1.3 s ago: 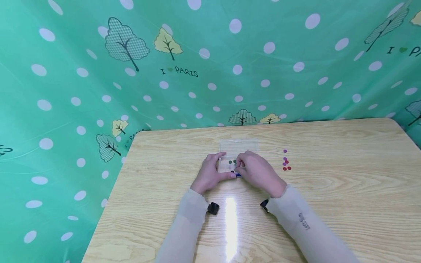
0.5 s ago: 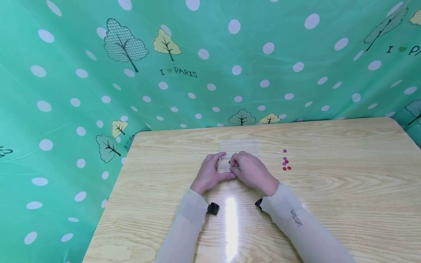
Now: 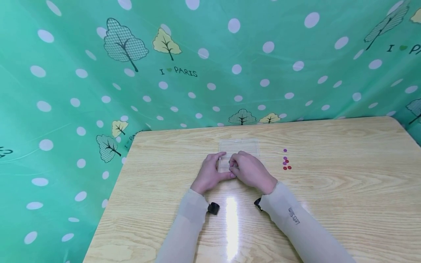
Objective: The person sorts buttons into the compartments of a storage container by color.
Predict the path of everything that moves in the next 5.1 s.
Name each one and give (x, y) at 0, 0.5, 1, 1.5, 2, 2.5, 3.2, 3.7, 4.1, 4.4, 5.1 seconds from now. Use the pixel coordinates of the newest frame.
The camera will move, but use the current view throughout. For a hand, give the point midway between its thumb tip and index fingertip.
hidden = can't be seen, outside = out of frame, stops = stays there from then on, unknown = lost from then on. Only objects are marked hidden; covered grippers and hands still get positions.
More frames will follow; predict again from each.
right hand: (228, 170) (230, 169) (238, 167) (251, 166) (264, 163) (276, 161) (286, 160) (289, 165) stops

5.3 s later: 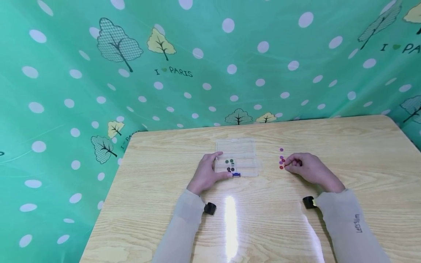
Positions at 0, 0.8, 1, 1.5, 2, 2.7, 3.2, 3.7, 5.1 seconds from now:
red button: (286, 166) (286, 166) (286, 166) (286, 166) (285, 165) (282, 160) (277, 156) (272, 154) (252, 156)
right hand: (285, 168) (285, 168) (286, 169) (286, 168) (286, 167) (282, 161) (277, 159) (272, 157) (252, 158)

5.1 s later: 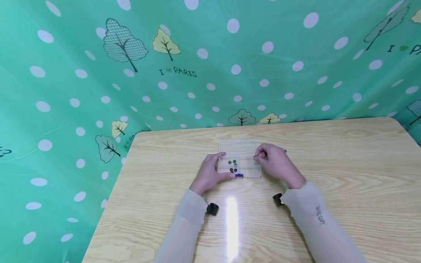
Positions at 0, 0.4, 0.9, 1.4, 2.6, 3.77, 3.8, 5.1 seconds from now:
right hand: (255, 159) (251, 159) (248, 161) (249, 162) (257, 159) (274, 158) (274, 158) (286, 162)

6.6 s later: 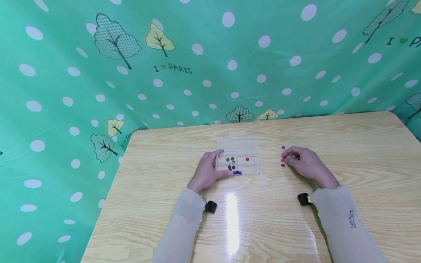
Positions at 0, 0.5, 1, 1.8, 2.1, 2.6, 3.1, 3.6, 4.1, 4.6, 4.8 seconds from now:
red button: (285, 158) (286, 157) (286, 158) (286, 159) (285, 158) (284, 158) (284, 157) (282, 155) (277, 154) (273, 153) (271, 153)
right hand: (283, 158) (284, 158) (285, 159) (286, 160) (285, 160) (285, 159) (285, 158) (283, 157) (278, 156) (274, 155) (272, 155)

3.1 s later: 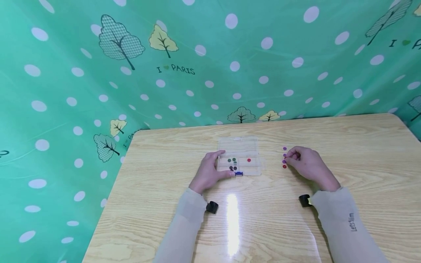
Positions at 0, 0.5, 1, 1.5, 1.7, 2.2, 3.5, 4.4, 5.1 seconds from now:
red button: (286, 158) (284, 156) (279, 155) (275, 154) (273, 154) (269, 154) (256, 156) stops
right hand: (287, 159) (285, 158) (280, 157) (276, 156) (273, 156) (269, 155) (257, 158) stops

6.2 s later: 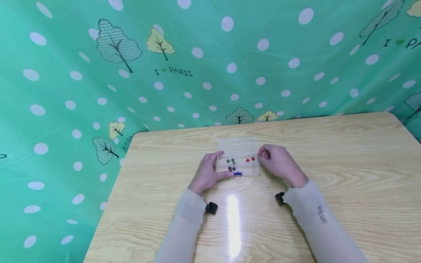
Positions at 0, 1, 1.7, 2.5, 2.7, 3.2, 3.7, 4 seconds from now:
right hand: (258, 157) (267, 155) (276, 155) (282, 160) (282, 161) (281, 165) stops

